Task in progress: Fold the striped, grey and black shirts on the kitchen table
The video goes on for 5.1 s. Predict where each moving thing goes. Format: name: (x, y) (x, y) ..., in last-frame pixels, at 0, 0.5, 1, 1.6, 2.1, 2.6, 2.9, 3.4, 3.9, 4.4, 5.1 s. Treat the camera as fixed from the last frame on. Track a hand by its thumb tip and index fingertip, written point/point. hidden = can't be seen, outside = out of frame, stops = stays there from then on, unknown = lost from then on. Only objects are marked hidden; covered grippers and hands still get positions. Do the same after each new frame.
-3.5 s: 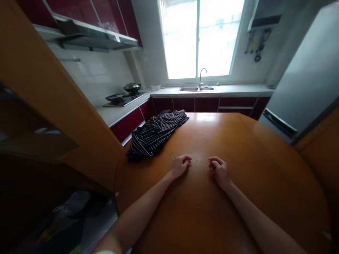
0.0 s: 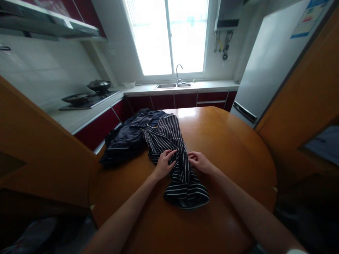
black shirt with white stripes: (174, 152) (173, 154) (170, 159) (175, 164) (190, 160) (192, 158) (192, 158) (189, 162) (188, 162) (194, 158) (193, 157)
left hand: (175, 160)/(177, 150) (178, 158)/(179, 152) (173, 158)/(174, 147) (175, 158)/(177, 148) (180, 158)/(178, 151) (170, 157)/(170, 153) (171, 154)/(173, 151) (180, 163)/(185, 155) (176, 164)/(181, 165) (171, 158)/(174, 158) (192, 184)/(199, 182)
right hand: (188, 160)/(187, 156) (185, 174)/(176, 168) (184, 165)/(182, 164) (182, 159)/(184, 161) (211, 140)/(209, 135) (223, 143)/(220, 143) (216, 148)/(213, 145) (196, 159)/(195, 163) (204, 152)/(204, 153) (232, 135)/(231, 137) (231, 137)/(230, 138)

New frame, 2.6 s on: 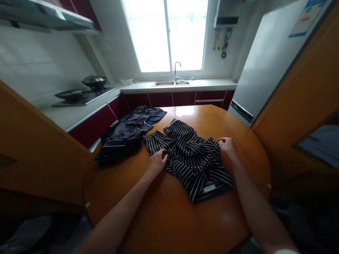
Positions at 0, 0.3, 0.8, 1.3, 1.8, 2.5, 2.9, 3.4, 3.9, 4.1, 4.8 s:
black shirt with white stripes: (189, 156) (189, 155) (186, 160) (185, 160) (191, 156) (190, 155) (187, 160) (185, 165) (190, 166) stops
left hand: (167, 155)/(167, 151) (168, 152)/(170, 148) (177, 161)/(182, 153) (173, 162)/(177, 163) (168, 156)/(171, 156) (188, 182)/(195, 179) (186, 182)/(189, 183) (185, 193)/(176, 200) (175, 156)/(178, 154) (176, 160)/(180, 155) (167, 161)/(169, 162)
right hand: (220, 141)/(217, 141) (212, 146)/(210, 143) (193, 157)/(192, 161) (201, 149)/(201, 151) (229, 133)/(227, 135) (227, 135)/(227, 136) (219, 138)/(215, 138) (217, 147)/(221, 141) (253, 126)/(250, 126) (261, 135)/(261, 131) (254, 145)/(251, 142)

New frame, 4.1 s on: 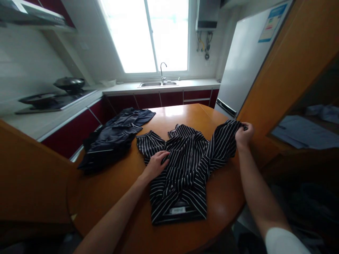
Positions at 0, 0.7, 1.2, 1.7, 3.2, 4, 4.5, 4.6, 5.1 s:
black shirt with white stripes: (184, 164) (183, 164) (181, 165) (184, 149) (183, 131) (179, 111) (180, 114) (180, 118) (182, 135)
left hand: (168, 159)/(171, 154) (158, 161)/(161, 162) (172, 135)/(168, 138) (161, 109)/(156, 103) (171, 155)/(178, 147) (174, 119)/(174, 114) (173, 130)/(176, 126) (173, 135)/(177, 131) (174, 167)/(180, 159)
right hand: (242, 128)/(241, 124) (237, 138)/(235, 135) (203, 137)/(205, 136) (197, 116)/(198, 111) (190, 159)/(189, 149) (183, 117)/(185, 115) (192, 128)/(188, 125) (194, 135)/(188, 131) (204, 162)/(194, 156)

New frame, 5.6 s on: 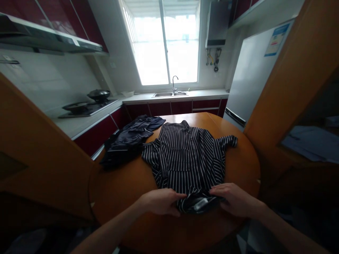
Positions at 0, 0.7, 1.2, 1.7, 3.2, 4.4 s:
black shirt with white stripes: (188, 157) (191, 163) (193, 166) (190, 165) (192, 159) (191, 159)
left hand: (179, 214)/(188, 197) (178, 159)/(177, 152) (176, 159)/(177, 152) (176, 159)/(177, 152) (176, 159)/(177, 153) (150, 173)/(153, 172)
right hand: (223, 206)/(207, 198) (222, 164)/(222, 164) (212, 131)/(211, 132) (200, 125)/(201, 130) (240, 143)/(238, 140) (246, 167)/(244, 167)

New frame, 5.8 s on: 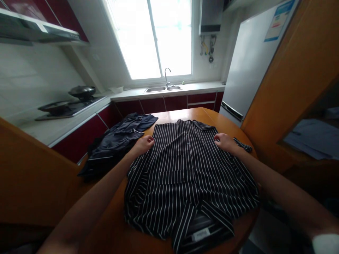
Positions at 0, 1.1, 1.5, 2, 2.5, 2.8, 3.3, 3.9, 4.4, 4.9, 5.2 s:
black shirt with white stripes: (188, 171) (186, 165) (185, 164) (184, 163) (184, 163) (185, 163) (185, 164) (184, 161) stops
left hand: (154, 142)/(153, 142) (157, 126)/(158, 124) (155, 127)/(157, 125) (155, 130)/(156, 124) (164, 130)/(165, 126) (161, 125)/(161, 124) (158, 127)/(156, 126) (162, 119)/(164, 118) (158, 128)/(160, 130) (172, 145)/(175, 147) (172, 135)/(173, 133)
right hand: (215, 141)/(214, 140) (211, 120)/(212, 119) (189, 122)/(188, 123) (181, 120)/(182, 115) (178, 128)/(179, 125) (178, 129)/(179, 125) (178, 129)/(179, 125) (178, 129)/(180, 125) (179, 128)/(180, 125) (185, 126)/(184, 127) (192, 122)/(190, 120)

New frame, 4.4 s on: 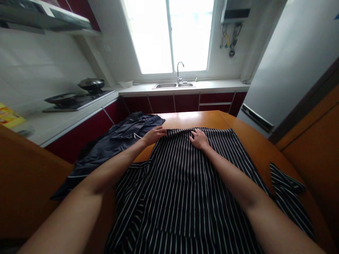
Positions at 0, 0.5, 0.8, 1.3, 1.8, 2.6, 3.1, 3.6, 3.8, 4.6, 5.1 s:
black shirt with white stripes: (194, 183) (194, 185) (194, 185) (196, 183) (197, 185) (197, 193) (198, 192) (197, 184) stops
left hand: (164, 135)/(167, 138) (181, 163)/(184, 166) (182, 149)/(183, 146) (185, 154)/(191, 152) (189, 165)/(194, 158) (172, 163)/(183, 163) (170, 167)/(175, 169) (162, 122)/(162, 118) (167, 127)/(166, 122) (194, 131)/(194, 127) (162, 126)/(161, 127)
right hand: (190, 137)/(191, 132) (198, 135)/(196, 134) (208, 131)/(205, 127) (183, 138)/(186, 132) (194, 131)/(193, 130) (210, 150)/(207, 152) (230, 132)/(231, 129) (227, 130)/(228, 127) (229, 130)/(230, 127) (200, 132)/(202, 127) (229, 126)/(231, 123)

